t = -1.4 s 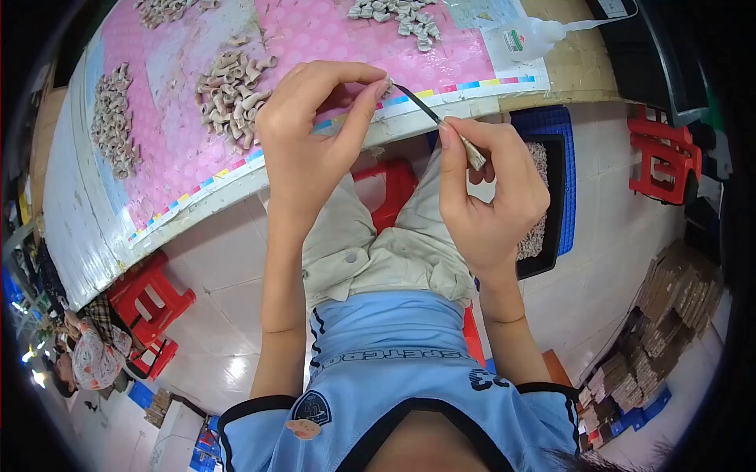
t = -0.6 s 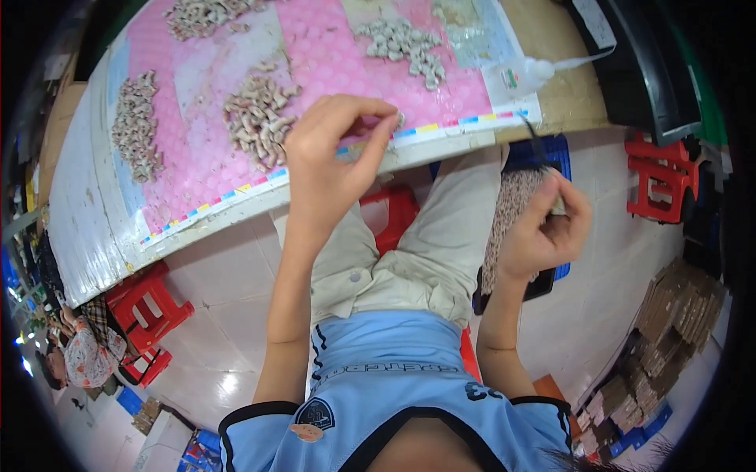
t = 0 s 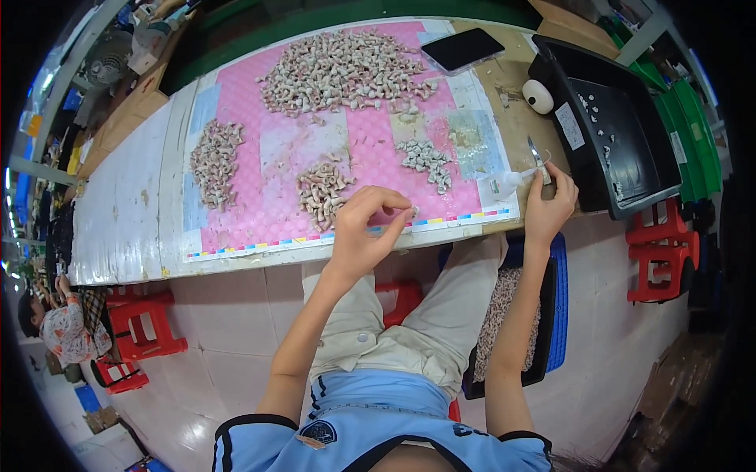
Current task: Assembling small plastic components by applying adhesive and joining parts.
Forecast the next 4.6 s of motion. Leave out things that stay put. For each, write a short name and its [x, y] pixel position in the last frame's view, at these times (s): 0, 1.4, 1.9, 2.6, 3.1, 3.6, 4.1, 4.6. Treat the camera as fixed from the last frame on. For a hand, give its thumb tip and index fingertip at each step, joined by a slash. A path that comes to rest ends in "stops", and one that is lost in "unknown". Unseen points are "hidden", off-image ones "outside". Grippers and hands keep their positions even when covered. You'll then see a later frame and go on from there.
assembled beige and white plastic piece: [415, 211] [337, 103] hidden hidden hidden hidden hidden hidden
beige plastic leg part: hidden hidden hidden hidden [334, 152] [353, 158] [421, 221] [442, 261]
white plastic socket part: hidden hidden hidden hidden hidden [444, 190] [445, 241] [454, 263]
left hand: [407, 213]/[405, 206] [328, 112]/[329, 103] [325, 113]/[327, 104] [339, 157]/[337, 145] [329, 157]/[331, 147] [346, 165]/[362, 147] [416, 228]/[420, 209] [434, 270]/[432, 247]
right hand: [541, 173]/[548, 163] [543, 173]/[544, 169] [543, 173]/[545, 170] [551, 185]/[554, 179] [452, 197]/[463, 193] [441, 193]/[449, 190] [439, 247]/[451, 234] [447, 271]/[464, 254]

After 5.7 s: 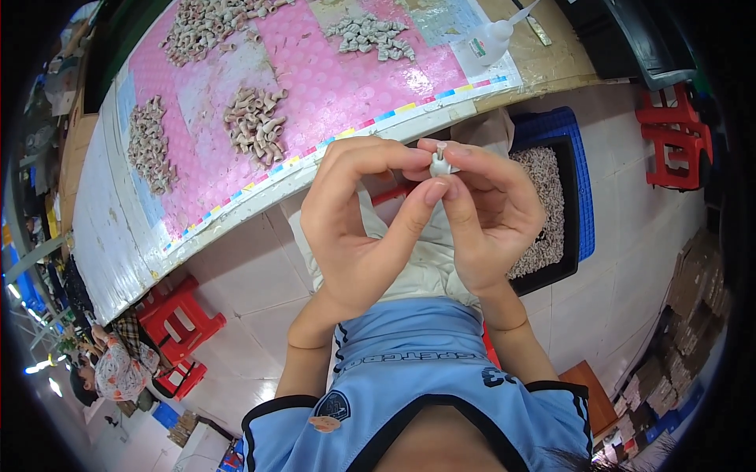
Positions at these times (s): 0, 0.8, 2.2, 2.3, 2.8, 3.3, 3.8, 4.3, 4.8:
beige plastic leg part: [441, 152] [449, 175] [445, 187] [447, 190] [457, 212] [459, 215] [456, 223] [457, 256] [455, 271]
white plastic socket part: [441, 169] [407, 183] [444, 200] [450, 204] [451, 222] [454, 229] [454, 238] [458, 271] [460, 283]
left hand: [436, 189]/[419, 155] [410, 195]/[388, 163] [440, 222]/[428, 191] [445, 222]/[430, 195] [452, 244]/[457, 197] [454, 254]/[448, 204] [454, 266]/[450, 215] [449, 297]/[460, 248] [454, 313]/[434, 270]
right hand: [436, 182]/[448, 147] [438, 205]/[447, 166] [450, 215]/[460, 191] [450, 222]/[475, 188] [449, 240]/[480, 195] [449, 234]/[439, 220] [438, 245]/[437, 227] [449, 280]/[430, 260] [467, 274]/[435, 283]

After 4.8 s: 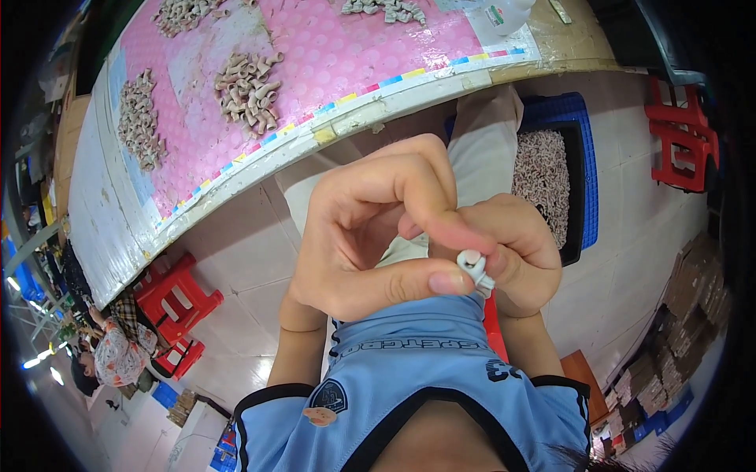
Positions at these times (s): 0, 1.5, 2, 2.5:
glue bottle with long nozzle: [508, 13] [508, 13] [511, 10] [507, 112]
beige plastic leg part: [470, 257] [321, 74] [349, 71] [352, 69]
white plastic socket part: [475, 271] [340, 64] [354, 73] [356, 70]
left hand: [469, 308]/[446, 255] [337, 74]/[340, 54] [345, 75]/[342, 62] [342, 74]/[341, 62]
right hand: [485, 262]/[444, 269] [493, 91]/[485, 77] [495, 20]/[519, 8] [497, 132]/[509, 110]

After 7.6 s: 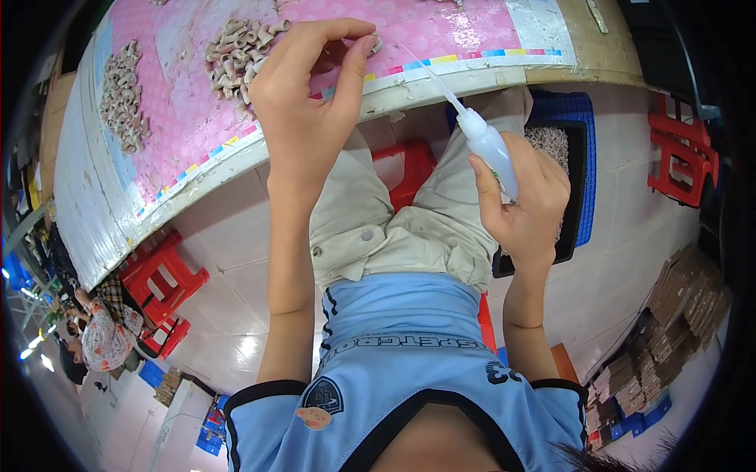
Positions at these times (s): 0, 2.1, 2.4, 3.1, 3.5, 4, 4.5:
glue bottle with long nozzle: [493, 155] [506, 154] [533, 152] [569, 137] [556, 11] outside outside
beige plastic leg part: [372, 40] hidden [377, 40] [385, 48] [384, 50] [344, 40] outside
white plastic socket part: [377, 44] hidden [381, 42] [397, 49] [394, 53] [358, 42] outside
right hand: [468, 157]/[494, 143] [478, 156]/[504, 142] [500, 153]/[523, 138] [546, 130]/[557, 108] [526, 12]/[558, 5] outside outside

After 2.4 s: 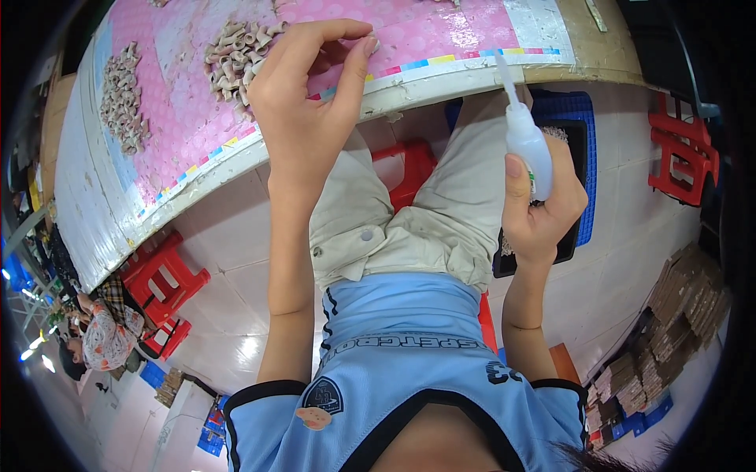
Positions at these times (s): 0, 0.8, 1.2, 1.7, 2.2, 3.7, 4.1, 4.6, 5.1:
glue bottle with long nozzle: [528, 151] [562, 136] [547, 11] outside outside outside stops
beige plastic leg part: [372, 41] [380, 49] [379, 51] [339, 42] outside hidden hidden hidden hidden
white plastic socket part: [376, 44] [392, 50] [389, 54] [353, 44] outside hidden hidden hidden hidden
beige plastic leg part: hidden hidden hidden hidden hidden [264, 2] [344, 24] [405, 58] [442, 71]
white plastic socket part: hidden hidden hidden hidden hidden hidden [445, 3] [458, 72] [460, 90]
left hand: [362, 43]/[360, 31] [365, 57]/[356, 46] [368, 61]/[356, 51] [324, 53]/[312, 45] outside [267, 15]/outside [331, 32]/[327, 6] [383, 64]/[386, 37] [431, 106]/[428, 85]
right hand: [497, 153]/[519, 138] [542, 129]/[553, 107] [521, 11]/[553, 4] outside outside [519, 22]/[557, 18] [449, 10]/[459, 1] [456, 82]/[468, 69] [474, 104]/[460, 75]

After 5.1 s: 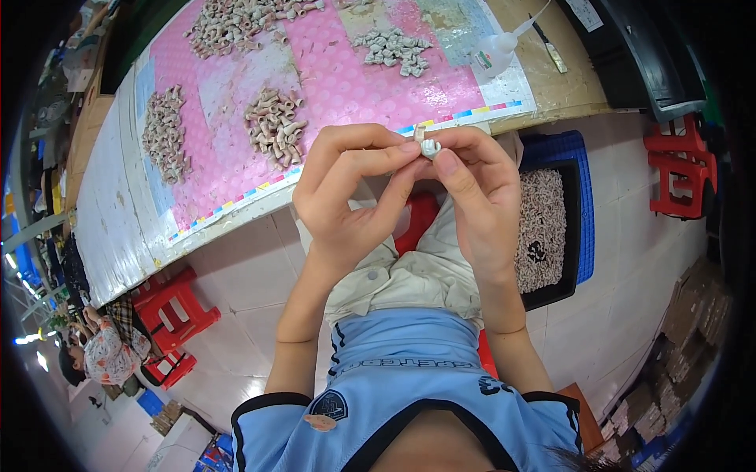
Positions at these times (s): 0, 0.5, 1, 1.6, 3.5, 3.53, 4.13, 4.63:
beige plastic leg part: [419, 136] [431, 132] [429, 143] [440, 158] [435, 188] [435, 189] [443, 225] [438, 244]
white plastic socket part: [430, 149] [436, 155] [429, 170] [404, 172] [438, 200] [438, 201] [435, 233] [444, 253]
left hand: [415, 161]/[408, 147] [417, 169]/[417, 147] [419, 179]/[411, 151] [411, 190]/[395, 151] [442, 219]/[439, 174] [442, 221]/[441, 173] [432, 260]/[433, 217] [448, 280]/[440, 234]
right hand: [439, 158]/[430, 138] [439, 167]/[440, 144] [434, 180]/[436, 157] [432, 186]/[442, 162] [439, 211]/[449, 190] [439, 212]/[450, 191] [449, 237]/[458, 221] [453, 241]/[468, 186]

